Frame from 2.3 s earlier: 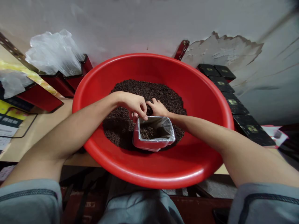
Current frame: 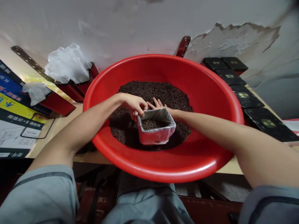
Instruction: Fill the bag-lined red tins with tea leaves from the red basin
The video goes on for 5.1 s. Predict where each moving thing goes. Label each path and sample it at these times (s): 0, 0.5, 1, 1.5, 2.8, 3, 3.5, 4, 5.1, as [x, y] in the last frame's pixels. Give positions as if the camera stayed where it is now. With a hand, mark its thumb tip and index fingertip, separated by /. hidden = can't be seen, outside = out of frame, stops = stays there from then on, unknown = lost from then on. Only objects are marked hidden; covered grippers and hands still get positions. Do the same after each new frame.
red tea tin: [156, 128] [160, 135] [161, 137] [159, 132] [155, 125] [155, 126] [156, 127] [162, 139] [160, 134]
clear plastic liner bag: [156, 126] [162, 134] [162, 137] [161, 132] [156, 121] [155, 122] [157, 125] [165, 139] [162, 133]
left hand: [145, 122]/[144, 116] [145, 126]/[148, 122] [144, 127]/[148, 122] [145, 126]/[145, 120] [140, 110]/[139, 107] [143, 111]/[141, 109] [145, 117]/[140, 113] [148, 132]/[143, 128] [144, 125]/[142, 122]
right hand: [150, 117]/[147, 103] [145, 112]/[141, 98] [146, 104]/[140, 97] [146, 99]/[141, 97] [148, 113]/[144, 105] [147, 117]/[144, 113] [154, 98]/[150, 101] [155, 121]/[153, 103] [155, 95]/[149, 87]

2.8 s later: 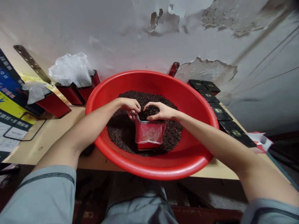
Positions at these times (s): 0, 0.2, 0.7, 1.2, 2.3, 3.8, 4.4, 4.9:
red tea tin: [150, 132] [150, 133] [151, 134] [156, 143] [154, 139] [150, 135] [156, 144] [154, 138]
clear plastic liner bag: [151, 128] [151, 129] [153, 131] [158, 143] [156, 138] [152, 133] [157, 143] [156, 137]
left hand: [139, 116]/[138, 114] [142, 118]/[139, 115] [144, 122]/[139, 118] [147, 135]/[142, 131] [142, 129]/[141, 126] [143, 124]/[140, 121] [143, 131]/[140, 131] [139, 124]/[137, 127]
right hand: [147, 119]/[143, 112] [146, 122]/[143, 118] [154, 106]/[149, 109] [150, 129]/[149, 112] [150, 105]/[146, 98] [152, 105]/[147, 107] [151, 116]/[151, 102] [153, 101]/[152, 94]

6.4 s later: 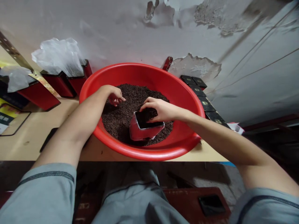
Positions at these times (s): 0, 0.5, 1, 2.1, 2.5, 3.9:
left hand: [128, 103]/[120, 103] [127, 100]/[126, 101] [129, 102]/[127, 102] [128, 103]/[127, 104] [128, 104]/[127, 104] [131, 105]/[132, 104]
right hand: [147, 121]/[139, 112] [149, 118]/[146, 120] [142, 124]/[142, 129] [144, 125]/[147, 129] [152, 123]/[157, 130] [151, 103]/[152, 95]

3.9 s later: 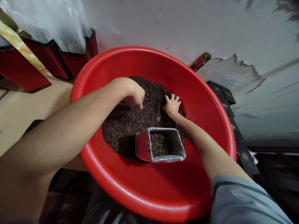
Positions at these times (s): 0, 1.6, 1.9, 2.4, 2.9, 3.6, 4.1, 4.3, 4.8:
red tea tin: [160, 145] [160, 145] [160, 145] [160, 145] [164, 147] [155, 142] [157, 142] [158, 142] [160, 142]
clear plastic liner bag: [163, 145] [163, 145] [163, 145] [163, 145] [166, 146] [157, 141] [159, 142] [160, 142] [162, 142]
left hand: [142, 109]/[142, 106] [131, 102]/[131, 97] [132, 106]/[133, 101] [159, 100]/[162, 96] [159, 175]/[174, 158] [152, 165]/[168, 153] [160, 164]/[162, 157] [162, 162]/[162, 156] [160, 161]/[152, 152]
right hand: [163, 105]/[165, 96] [182, 114]/[179, 108] [156, 149]/[152, 138] [158, 160]/[152, 148] [165, 115]/[170, 102] [160, 118]/[165, 105] unknown

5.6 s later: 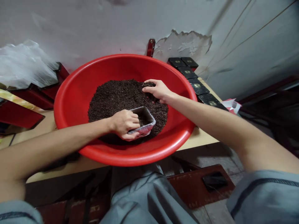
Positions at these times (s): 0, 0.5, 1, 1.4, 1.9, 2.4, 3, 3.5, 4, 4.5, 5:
right hand: [139, 90]/[141, 85] [139, 99]/[143, 92] [137, 107]/[143, 102] [144, 98]/[141, 104] [144, 101]/[152, 97] [141, 108]/[140, 105] [141, 92]/[144, 94] [141, 97]/[143, 98] [149, 84]/[134, 96] [141, 91]/[143, 89] [151, 107]/[149, 99]

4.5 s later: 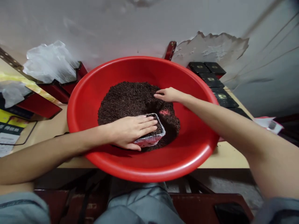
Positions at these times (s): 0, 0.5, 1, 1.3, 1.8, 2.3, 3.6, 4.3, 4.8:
clear plastic liner bag: [149, 131] [149, 131] [149, 131] [149, 131] [149, 131] [149, 131] [145, 129] [149, 114] [149, 114]
left hand: [143, 150]/[158, 131] [144, 144]/[158, 127] [143, 119]/[142, 121] [141, 111]/[134, 117] [129, 108]/[130, 101] [119, 114]/[120, 112] [132, 110]/[137, 131] [115, 98]/[121, 88] unknown
right hand: [154, 96]/[156, 94] [161, 113]/[161, 105] [156, 106]/[151, 103] [154, 122]/[146, 121] [154, 116]/[148, 116] [159, 113]/[156, 112] [155, 108]/[154, 121] [178, 92]/[186, 80] [173, 115]/[171, 108]

